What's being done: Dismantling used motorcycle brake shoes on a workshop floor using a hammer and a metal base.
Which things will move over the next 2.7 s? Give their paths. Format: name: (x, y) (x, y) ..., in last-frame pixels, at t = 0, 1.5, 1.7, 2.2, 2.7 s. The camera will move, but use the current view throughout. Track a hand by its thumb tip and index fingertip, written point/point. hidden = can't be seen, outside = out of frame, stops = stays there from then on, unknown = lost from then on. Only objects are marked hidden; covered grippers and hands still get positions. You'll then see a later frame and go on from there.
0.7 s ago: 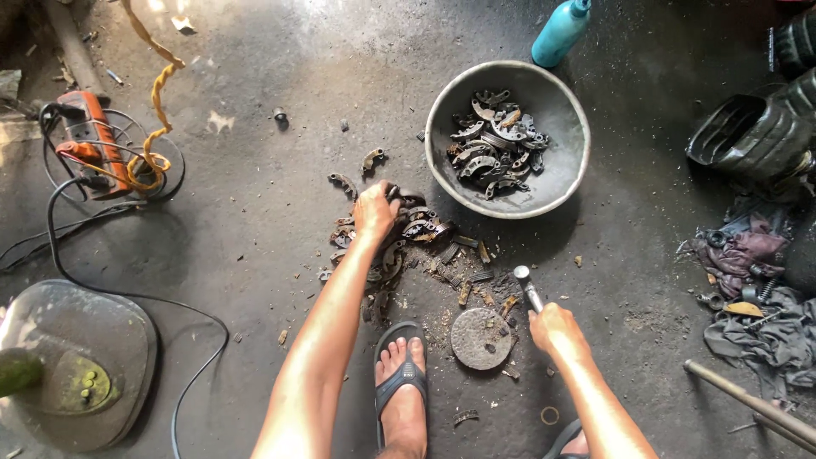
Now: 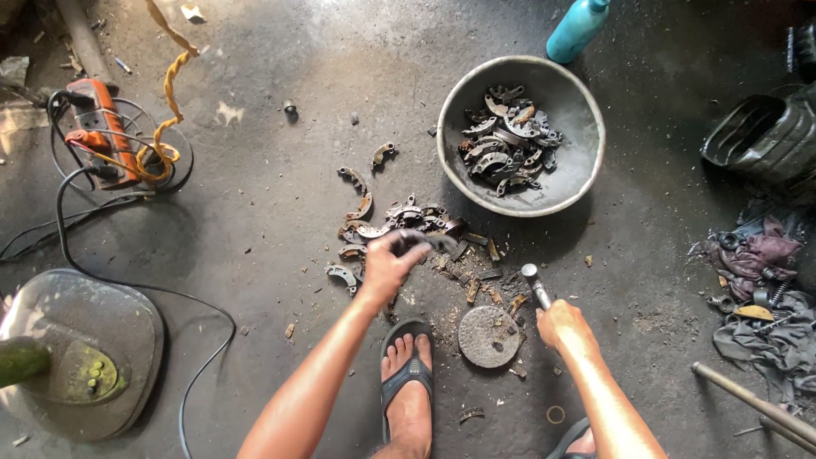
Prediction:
dark curved brake shoe: (425, 240) (392, 256) hidden hidden hidden
silver curved brake shoe: (404, 209) (404, 209) (404, 209) (409, 207) (435, 258)
left hand: (428, 248)/(426, 240) (404, 254)/(393, 250) (405, 221)/(394, 212) (409, 212)/(399, 202) (431, 245)/(432, 253)

